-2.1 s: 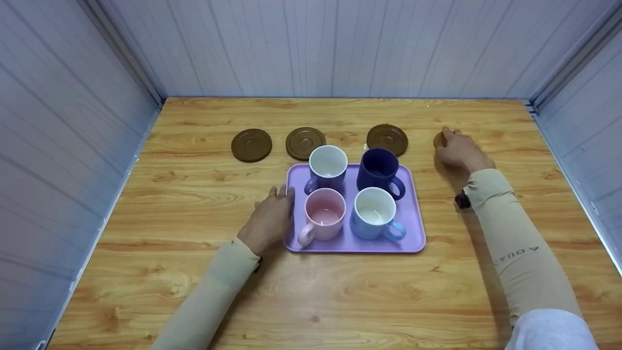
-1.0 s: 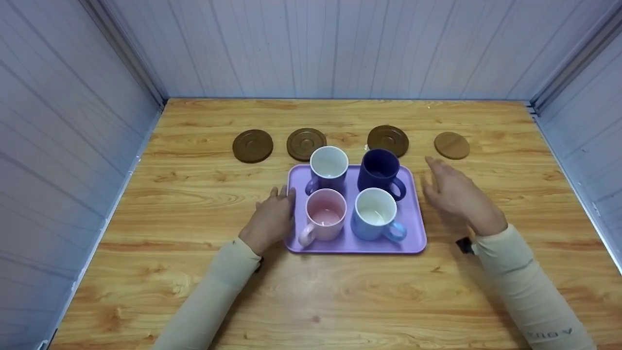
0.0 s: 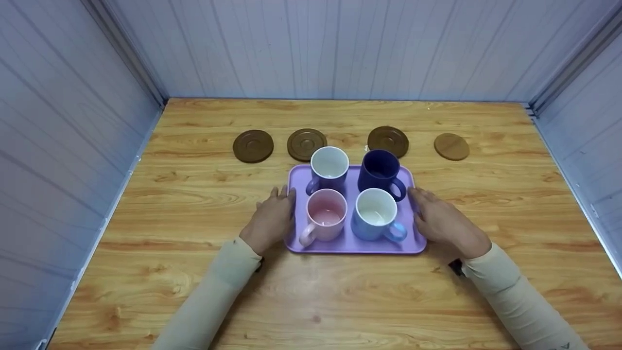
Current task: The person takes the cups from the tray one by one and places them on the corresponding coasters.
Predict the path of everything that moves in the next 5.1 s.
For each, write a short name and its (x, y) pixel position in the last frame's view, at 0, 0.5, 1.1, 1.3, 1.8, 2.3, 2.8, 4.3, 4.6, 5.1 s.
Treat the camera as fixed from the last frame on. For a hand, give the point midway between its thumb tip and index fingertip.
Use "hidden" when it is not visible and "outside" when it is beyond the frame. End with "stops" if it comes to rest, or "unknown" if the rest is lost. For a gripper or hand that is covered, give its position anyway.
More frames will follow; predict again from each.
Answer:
purple mug with white interior: (329, 171) (329, 171) (329, 171) (329, 171) (329, 171) (329, 170) (330, 170) (288, 123) (260, 108) (246, 117)
left hand: (292, 196) (292, 196) (291, 197) (289, 192) (302, 179) (313, 182) (313, 184) (274, 140) (250, 126) (238, 131)

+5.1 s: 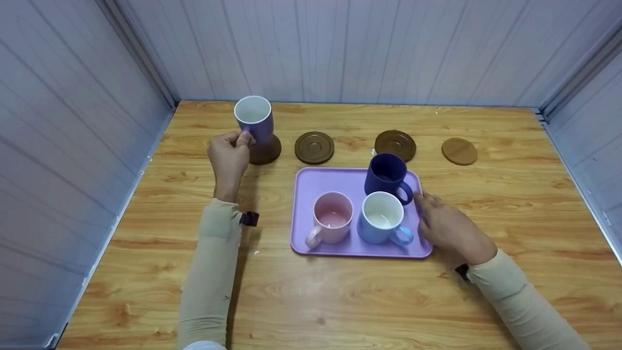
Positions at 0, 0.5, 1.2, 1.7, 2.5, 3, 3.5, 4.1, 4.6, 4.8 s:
purple mug with white interior: (255, 120) (255, 130) stops
left hand: (247, 133) (248, 141) (249, 142) (249, 142) (220, 125) (232, 118) (281, 146) (307, 202) (315, 234) (316, 237)

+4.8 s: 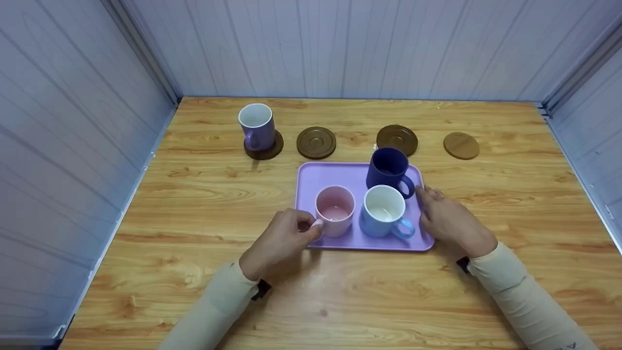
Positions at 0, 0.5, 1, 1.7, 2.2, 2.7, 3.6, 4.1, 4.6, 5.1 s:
pink mug: (334, 211) (334, 211) (331, 193) (314, 123) (307, 102) (310, 113) (314, 125) stops
left hand: (318, 230) (316, 229) (309, 207) (298, 140) (299, 118) (304, 126) (312, 136) (314, 138) stops

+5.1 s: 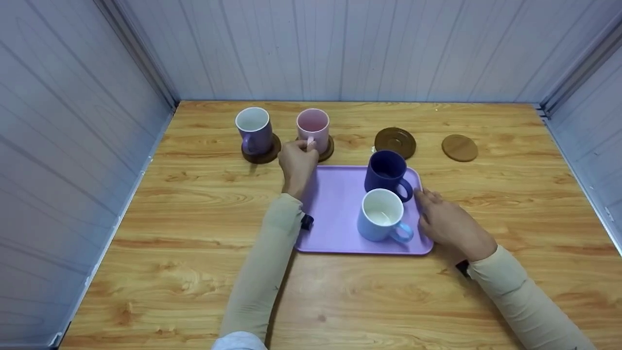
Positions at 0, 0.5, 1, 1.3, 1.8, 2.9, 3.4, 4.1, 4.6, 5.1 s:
left hand: (312, 145) (306, 132) (307, 120) (322, 123) (333, 154) (295, 199) stops
right hand: (416, 199) (416, 199) (416, 200) (416, 199) (416, 199) (416, 199) (415, 199) (416, 200) (418, 185) (407, 183)

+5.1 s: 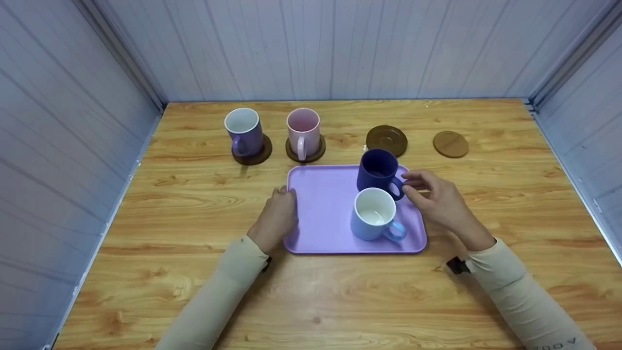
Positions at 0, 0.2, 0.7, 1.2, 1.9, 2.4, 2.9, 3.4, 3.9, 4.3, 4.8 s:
navy blue mug: (377, 172) (377, 172) (377, 172) (378, 172) (379, 172) (389, 162) (401, 129) (398, 114) (396, 121) (393, 126) (391, 127)
right hand: (399, 182) (396, 182) (391, 189) (392, 190) (394, 189) (402, 180) (410, 148) (403, 129) (398, 134) (394, 138) (392, 139)

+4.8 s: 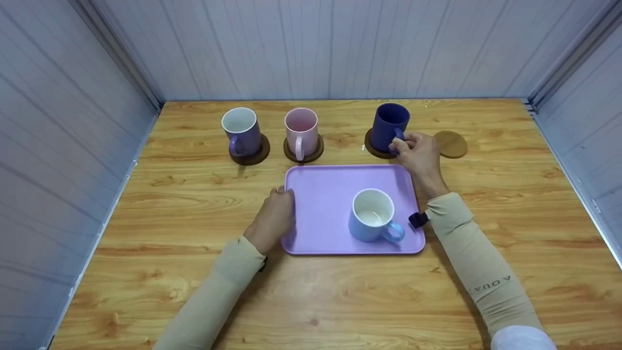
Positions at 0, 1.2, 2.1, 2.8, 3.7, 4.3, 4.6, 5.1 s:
right hand: (390, 139) (388, 143) (403, 131) (393, 176) (385, 229) (388, 234) stops

